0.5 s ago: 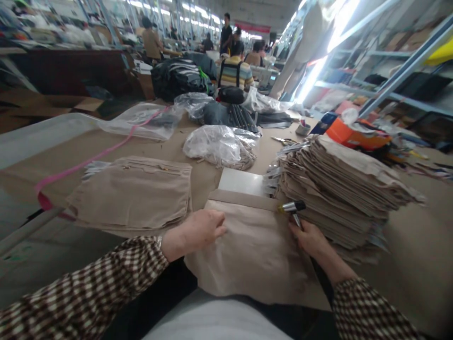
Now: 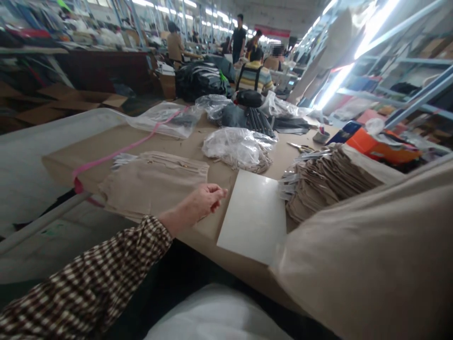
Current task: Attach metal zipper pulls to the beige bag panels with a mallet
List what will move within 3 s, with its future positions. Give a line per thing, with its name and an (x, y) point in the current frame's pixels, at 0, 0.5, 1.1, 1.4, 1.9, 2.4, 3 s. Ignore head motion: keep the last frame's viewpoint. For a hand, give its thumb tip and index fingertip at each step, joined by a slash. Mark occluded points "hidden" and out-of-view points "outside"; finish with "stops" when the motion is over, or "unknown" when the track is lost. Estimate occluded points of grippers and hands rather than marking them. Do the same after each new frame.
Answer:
mallet with yellow and black head: (283, 209) (249, 187) (254, 196) (277, 190) (279, 202) (275, 204) (291, 201)
small metal zipper pull: hidden hidden (242, 201) (258, 199) (263, 210) stops
left hand: (229, 191)/(225, 199) (206, 177)/(208, 184) (240, 183)/(249, 187) (256, 191)/(261, 200) (269, 206)/(265, 208) (267, 211)/(262, 210) (258, 212)/(258, 213)

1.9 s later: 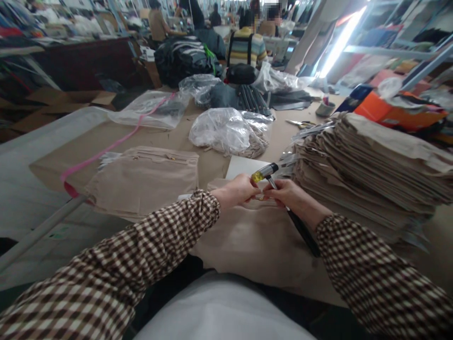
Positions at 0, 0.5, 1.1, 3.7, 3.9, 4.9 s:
mallet with yellow and black head: (275, 187) (271, 189) (286, 185) (293, 207) (305, 216) (415, 64)
beige zippered bag panel: (255, 236) (255, 233) (256, 233) (144, 185) stops
beige zippered bag panel: (400, 142) (400, 142) (400, 142) (314, 180) (263, 229) (342, 224)
small metal zipper pull: (259, 196) (259, 196) (259, 198) (131, 166) stops
left hand: (264, 193)/(259, 195) (262, 198)/(256, 197) (253, 199)/(252, 201) (239, 179)/(240, 193) (239, 186)/(233, 196) (205, 156)/(210, 171)
right hand: (265, 192)/(264, 193) (265, 198)/(265, 198) (286, 192)/(284, 193) (292, 199)/(288, 204) (302, 220)/(297, 225) (314, 147)/(328, 166)

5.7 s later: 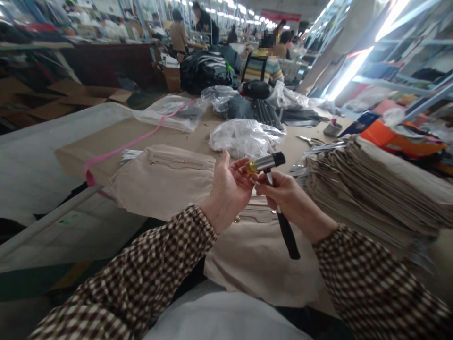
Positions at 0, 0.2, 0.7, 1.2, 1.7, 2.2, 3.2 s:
mallet with yellow and black head: (272, 187) (291, 185) (284, 199) (280, 201) (278, 201) (298, 202) (312, 179)
beige zippered bag panel: (262, 253) (262, 253) (274, 251) (270, 248) (269, 248) (267, 246) (249, 207)
small metal zipper pull: (255, 183) (272, 183) (274, 211) (274, 210) (271, 209) (271, 211) (201, 168)
left hand: (227, 153)/(246, 160) (253, 167)/(258, 169) (282, 208)/(274, 208) (276, 208)/(269, 212) (271, 208)/(265, 213) (265, 210)/(261, 215) (187, 167)/(193, 163)
right hand: (254, 186)/(256, 183) (272, 186)/(274, 184) (275, 209)/(278, 209) (279, 211)/(278, 213) (276, 212)/(275, 212) (296, 210)/(292, 210) (289, 180)/(285, 181)

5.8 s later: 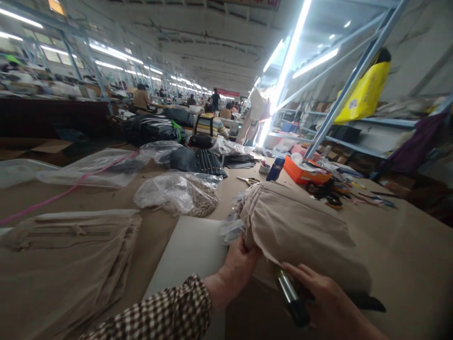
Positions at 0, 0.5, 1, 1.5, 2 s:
mallet with yellow and black head: (297, 295) (296, 251) (294, 213) (267, 187) (280, 198)
stack of beige bag panels: (304, 236) (289, 240) (275, 233) (269, 226) (272, 233)
left hand: (265, 246)/(262, 238) (232, 220)/(237, 220) (261, 216)/(260, 205) (323, 242)/(307, 216) (274, 248)/(280, 243)

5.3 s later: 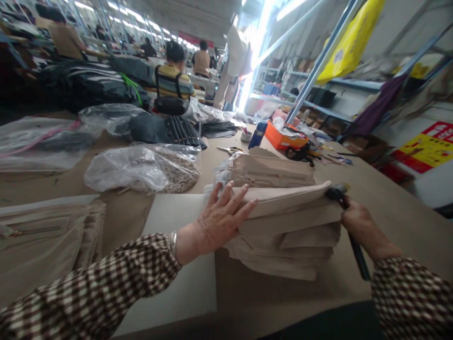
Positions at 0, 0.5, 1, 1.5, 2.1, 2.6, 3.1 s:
mallet with yellow and black head: (347, 215) (318, 219) (280, 224) (306, 233) (300, 209) (282, 225) (261, 242)
stack of beige bag panels: (280, 217) (278, 213) (267, 230) stops
beige zippered bag panel: hidden (281, 201) (273, 208) (268, 210) (269, 212) (271, 215) (233, 243)
left hand: (237, 231)/(255, 205) (232, 166)/(226, 158) (234, 197)/(228, 201) (233, 183)/(231, 188) (227, 172)/(221, 165) (251, 158)/(245, 163) (179, 225)/(169, 227)

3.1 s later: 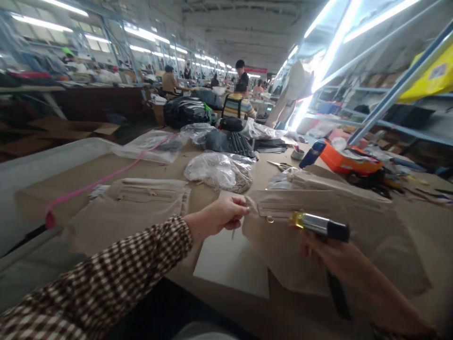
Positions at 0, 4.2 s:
mallet with yellow and black head: (326, 246) (250, 238)
beige zippered bag panel: (297, 238) (217, 253)
right hand: (299, 231)/(295, 233) (239, 218)/(232, 220)

